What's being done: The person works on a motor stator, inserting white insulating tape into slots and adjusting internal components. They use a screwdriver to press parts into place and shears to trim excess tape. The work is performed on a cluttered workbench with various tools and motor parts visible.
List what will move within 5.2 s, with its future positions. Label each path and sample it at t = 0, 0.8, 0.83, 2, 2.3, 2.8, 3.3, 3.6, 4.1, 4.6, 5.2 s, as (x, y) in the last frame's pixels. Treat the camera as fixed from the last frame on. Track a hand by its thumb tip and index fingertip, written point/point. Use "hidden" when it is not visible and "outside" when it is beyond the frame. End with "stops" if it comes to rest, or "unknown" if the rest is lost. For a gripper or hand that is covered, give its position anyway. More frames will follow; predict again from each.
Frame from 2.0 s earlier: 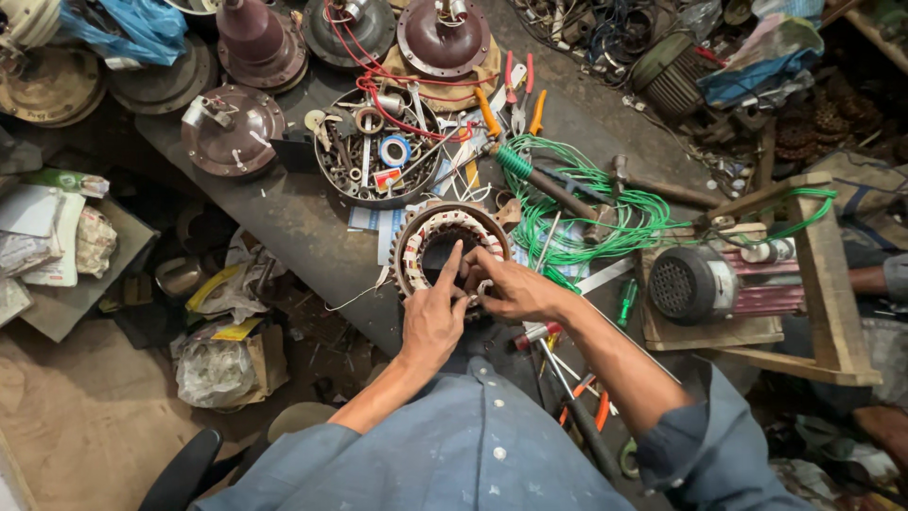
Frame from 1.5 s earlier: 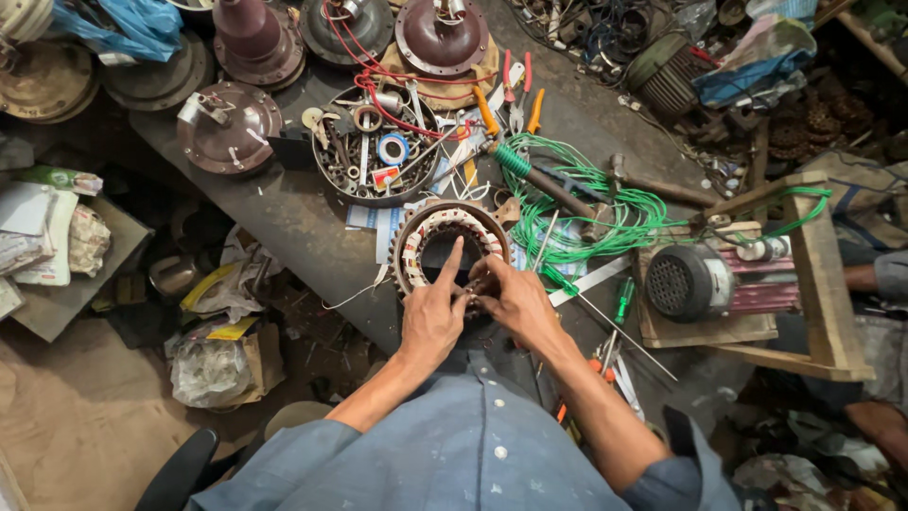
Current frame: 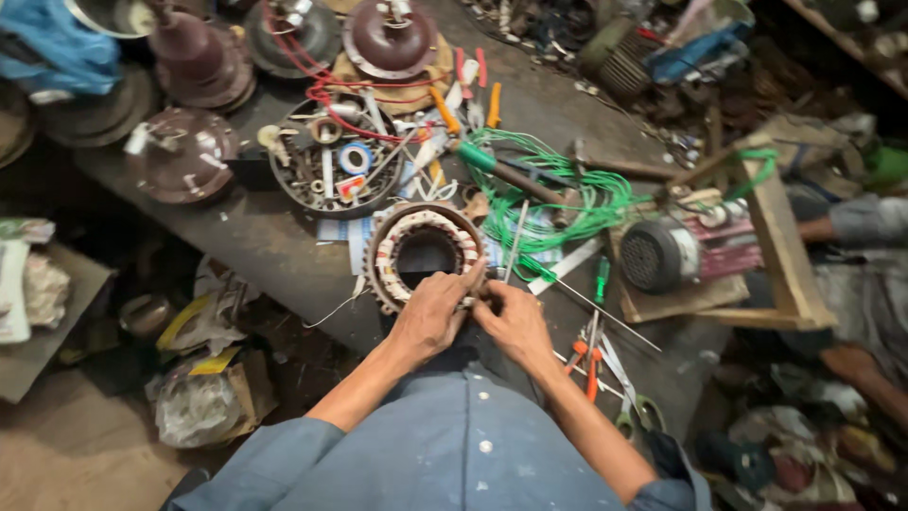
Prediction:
round motor stator with white-taped windings: (426, 257) (445, 267) (444, 267) (440, 272) (440, 272) (433, 270) (431, 266) stops
green-handled shears: (629, 393) (629, 393) (646, 406) (503, 438) (466, 413) (446, 361) (441, 355) (437, 353) (435, 354) (434, 350) (434, 375)
left hand: (463, 308)/(478, 257) (463, 309)/(492, 275) (463, 309)/(491, 272) (452, 309)/(488, 257) (448, 304)/(476, 247) (448, 306)/(461, 237) (443, 308)/(459, 233) (442, 310)/(456, 235) (442, 311)/(454, 234) (444, 312)/(470, 242) (449, 291)/(475, 243)
right hand: (477, 302)/(482, 300) (639, 424)/(659, 400) (639, 426)/(658, 400) (487, 475)/(475, 430) (449, 445)/(441, 409) (438, 371)/(423, 346) (435, 365)/(421, 346) (421, 362)/(415, 351) (428, 358)/(413, 353) (412, 354)/(412, 348) (418, 381)/(410, 373)

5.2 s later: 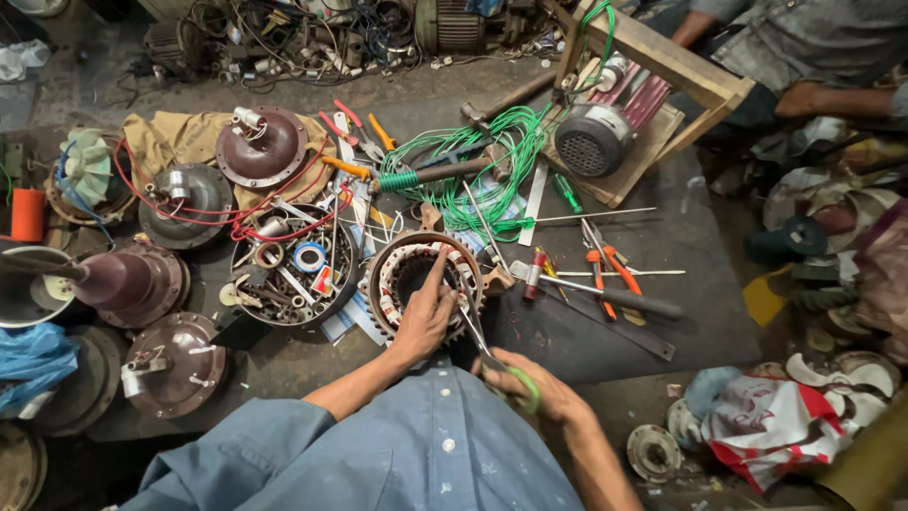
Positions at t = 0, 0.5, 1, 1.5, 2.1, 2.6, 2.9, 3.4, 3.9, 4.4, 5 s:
green-handled shears: (488, 359) (528, 385) (493, 353) (480, 339) (479, 340) (475, 338) (476, 336) (476, 338) (475, 335) (563, 351) (533, 372)
left hand: (455, 295)/(442, 244) (453, 286)/(449, 245) (453, 290)/(443, 242) (451, 311)/(455, 288) (459, 321)/(450, 309) (464, 317)/(451, 311) (466, 320)/(453, 315) (465, 319)/(449, 317) (466, 321)/(451, 318) (434, 284)/(436, 248) (458, 298)/(464, 250)
right hand: (487, 376)/(479, 378) (546, 396)/(518, 404) (504, 360)/(481, 370) (471, 355)/(473, 360) (466, 358)/(467, 354) (471, 350)/(470, 356) (468, 356)/(476, 355) (469, 353)/(477, 360) (467, 351)/(474, 355) (551, 362)/(543, 355) (524, 398)/(518, 385)

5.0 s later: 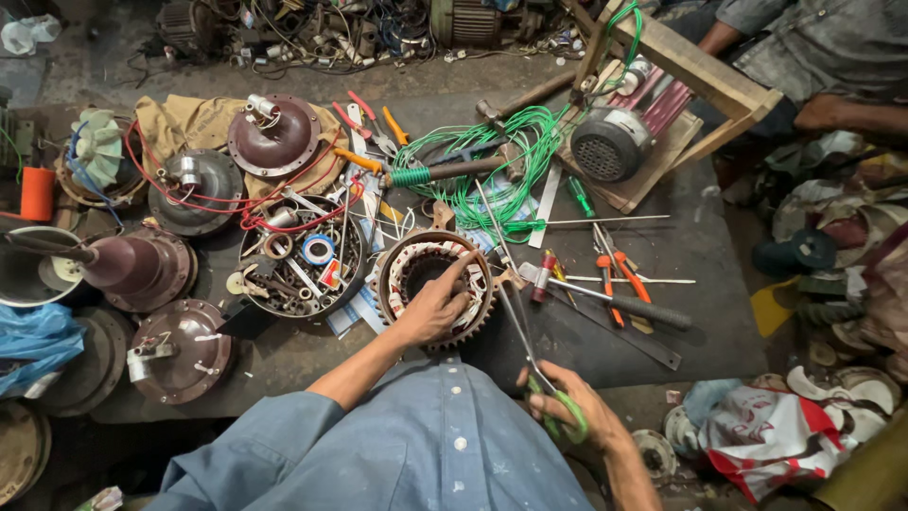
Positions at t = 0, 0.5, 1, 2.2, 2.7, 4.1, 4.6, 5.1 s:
round motor stator with white-taped windings: (436, 287) (432, 287) (435, 289) (436, 288) (437, 289) (451, 291) stops
green-handled shears: (538, 375) (507, 368) (486, 340) (487, 341) (495, 344) (551, 338) stops
long flat dark metal strip: (626, 334) (626, 334) (626, 334) (626, 334) (626, 334) (610, 326) (618, 327) (692, 326)
left hand: (465, 297)/(472, 249) (465, 293)/(455, 242) (468, 307)/(450, 246) (469, 310)/(439, 244) (468, 308)/(440, 247) (480, 295)/(439, 229) (470, 275)/(430, 222) (447, 308)/(377, 297)
right hand: (529, 400)/(522, 386) (507, 391)/(500, 388) (491, 346)/(475, 357) (488, 344)/(479, 357) (478, 362)/(481, 349) (642, 359)/(634, 327) (649, 368)/(650, 335) (679, 321)/(651, 301)

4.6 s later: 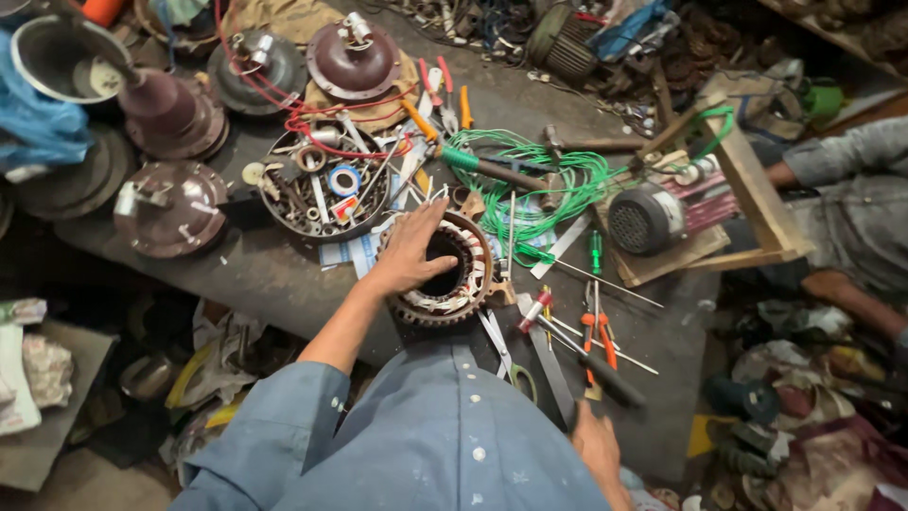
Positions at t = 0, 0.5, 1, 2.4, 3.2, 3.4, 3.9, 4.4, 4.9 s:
long flat dark metal strip: (558, 380) (623, 409) (597, 264) (527, 257) (539, 235) (554, 247) (543, 241) (526, 255) (439, 267)
left hand: (454, 265)/(443, 199) (419, 283)/(361, 239) (406, 284)/(356, 239) (405, 282)/(356, 237) (433, 294)/(349, 272) (430, 297)/(350, 281) (426, 298)/(358, 289) (408, 291)/(366, 288) (380, 292)/(369, 281)
right hand: (567, 429)/(582, 401) (616, 398)/(600, 369) (506, 311)/(514, 293) (453, 310)/(440, 296) (499, 285)/(485, 280) (501, 291)/(490, 283) (501, 283)/(488, 280) (482, 300)/(463, 284) (431, 306)/(416, 294)

